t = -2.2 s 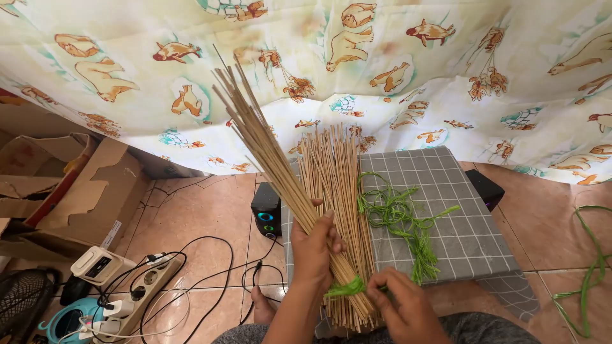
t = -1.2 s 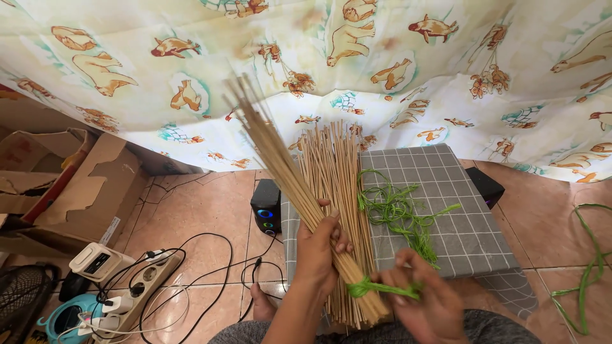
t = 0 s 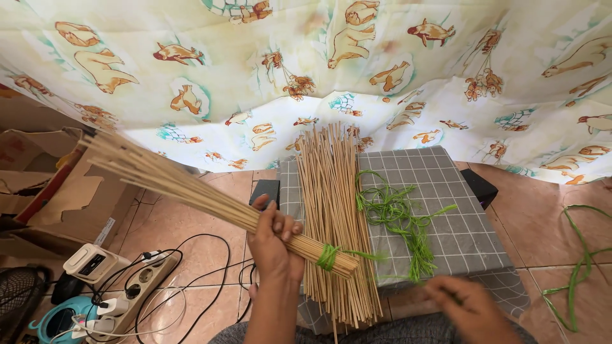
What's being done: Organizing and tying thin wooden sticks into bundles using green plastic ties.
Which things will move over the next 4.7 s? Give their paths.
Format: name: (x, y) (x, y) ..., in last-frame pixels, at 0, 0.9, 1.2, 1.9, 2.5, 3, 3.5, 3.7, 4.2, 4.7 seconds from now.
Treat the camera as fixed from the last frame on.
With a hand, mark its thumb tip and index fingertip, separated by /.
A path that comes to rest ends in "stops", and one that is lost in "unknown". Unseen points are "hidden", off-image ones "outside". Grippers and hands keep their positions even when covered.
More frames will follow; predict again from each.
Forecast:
bundle of thin wooden sticks: (222, 205) (238, 214) (220, 204) (210, 207) (331, 219) (303, 214) (304, 216) hidden hidden hidden
green plastic tie: (339, 255) (354, 263) (352, 260) (515, 136) (434, 220) (434, 220) (434, 220) (434, 220) hidden hidden
left hand: (271, 205)/(265, 198) (290, 215)/(285, 208) (296, 216)/(289, 206) (284, 217)/(277, 206) (345, 233)/(350, 231) (313, 222)/(295, 217) (305, 222)/(295, 229) (296, 226)/(297, 224) (300, 225)/(295, 206) (297, 226)/(293, 204)
right hand: (433, 296)/(423, 294) (351, 273)/(346, 244) (343, 290)/(342, 266) (490, 146)/(487, 129) (388, 255)/(394, 236) (390, 247)/(396, 226) (398, 245)/(401, 225) (393, 246)/(396, 226) (393, 229)/(394, 210) (382, 247)/(384, 230)

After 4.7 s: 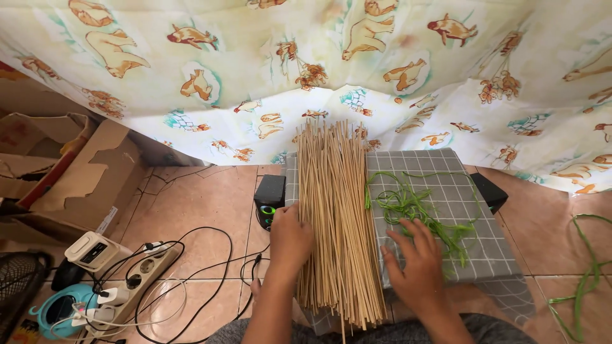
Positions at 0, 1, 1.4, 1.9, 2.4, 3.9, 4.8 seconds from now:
left hand: (300, 225)/(296, 203) (299, 214)/(295, 207) (306, 216)/(293, 204) (306, 218)/(295, 210) (309, 221)/(296, 211) (313, 221)/(296, 210) (306, 217)/(294, 223)
right hand: (386, 250)/(389, 233) (389, 257)/(389, 241) outside outside (421, 313)/(409, 299) (433, 311)/(436, 316) (408, 302)/(405, 291)

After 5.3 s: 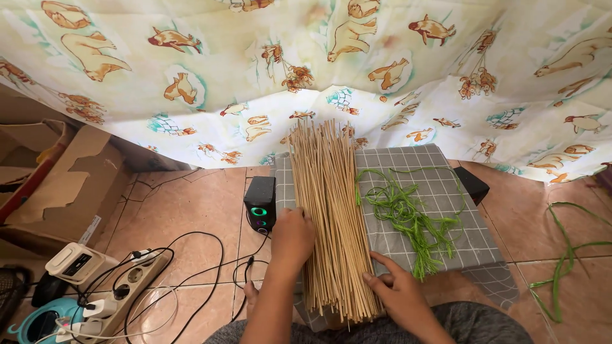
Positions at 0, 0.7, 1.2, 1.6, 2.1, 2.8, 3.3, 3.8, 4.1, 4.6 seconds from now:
bundle of thin wooden sticks: hidden hidden hidden hidden hidden (322, 213) (320, 213) (317, 222) (323, 215) (301, 191)
large pile of wooden sticks: (333, 218) (334, 219) (340, 219) (343, 218) (345, 218) (349, 215) stops
left hand: (306, 215)/(304, 220) (307, 220)/(292, 224) (326, 225)/(311, 219) (327, 223)/(310, 223) (329, 229)/(314, 233) (325, 229)/(310, 220) (331, 225)/(317, 220) (332, 224)/(330, 229) (340, 218)/(338, 224) (335, 213)/(333, 212)
right hand: (366, 277)/(372, 252) (376, 272)/(382, 259) (370, 273)/(382, 250) (379, 272)/(382, 250) (382, 272)/(380, 251) (396, 274)/(390, 261) (393, 275)/(391, 259) (381, 274)/(386, 260) (391, 278)/(393, 262) (333, 310)/(346, 260)

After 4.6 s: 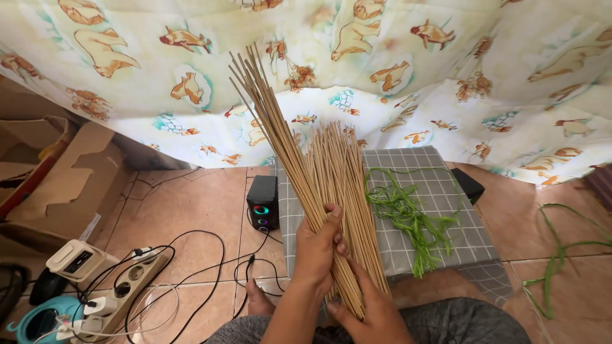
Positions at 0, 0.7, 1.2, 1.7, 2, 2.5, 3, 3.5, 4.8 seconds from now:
bundle of thin wooden sticks: (304, 191) (322, 184) (290, 185) (270, 182) (250, 139) (327, 147) (323, 149) (313, 141) (274, 184)
large pile of wooden sticks: (347, 210) (347, 210) (347, 210) (347, 210) (347, 210) (347, 210) (352, 227) (354, 216) (352, 207)
left hand: (338, 212)/(336, 211) (356, 224)/(359, 215) (348, 217)/(350, 206) (334, 221)/(330, 207) (304, 204)/(301, 189) (336, 213)/(306, 195) (321, 210)/(309, 199) (339, 203)/(333, 201) (319, 206)/(314, 200)
right hand: (336, 306)/(347, 258) (357, 305)/(361, 274) (432, 283)/(391, 262) (411, 277)/(381, 260) (385, 251)/(393, 241) (375, 256)/(380, 235) (379, 258)/(388, 228) (389, 256)/(395, 224) (371, 276)/(367, 250)

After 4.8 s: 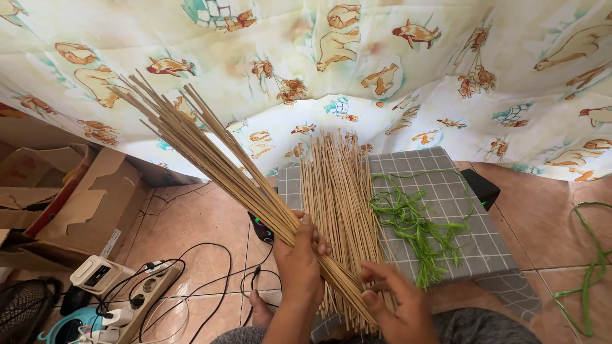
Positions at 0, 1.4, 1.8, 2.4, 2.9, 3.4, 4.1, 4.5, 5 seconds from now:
bundle of thin wooden sticks: (260, 201) (284, 196) (293, 192) (297, 195) (302, 197) (304, 197) (278, 205) (248, 179) (235, 179)
small bunch of wooden sticks: hidden hidden hidden hidden hidden (350, 188) (363, 186) (363, 212) (370, 223)
left hand: (306, 221)/(302, 215) (328, 224)/(331, 215) (328, 225)/(334, 221) (331, 226)/(328, 217) (330, 229)/(331, 221) (331, 228)/(332, 221) (309, 217)/(314, 225) (298, 216)/(300, 215) (298, 220)/(300, 217)
right hand: (363, 294)/(361, 265) (360, 280)/(355, 270) (359, 263)/(356, 259) (358, 262)/(355, 259) (355, 261)/(351, 260) (359, 256)/(358, 252) (384, 247)/(382, 240) (392, 270)/(393, 235) (316, 318)/(330, 256)

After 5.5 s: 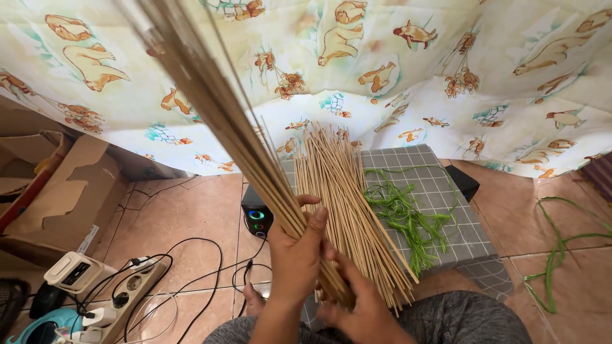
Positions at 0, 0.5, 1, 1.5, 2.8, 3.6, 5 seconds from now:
bundle of thin wooden sticks: (260, 172) (237, 170) (267, 166) (278, 153) (242, 149) (317, 163) (284, 149)
left hand: (323, 212)/(320, 202) (318, 213)/(315, 207) (315, 217)/(325, 206) (308, 206)/(300, 205) (286, 205)/(284, 199) (334, 219)/(332, 230) (312, 201)/(314, 203)
right hand: (318, 307)/(324, 249) (338, 281)/(335, 251) (344, 294)/(342, 253) (354, 281)/(348, 250) (319, 318)/(313, 309) (351, 282)/(346, 263) (404, 289)/(403, 263)

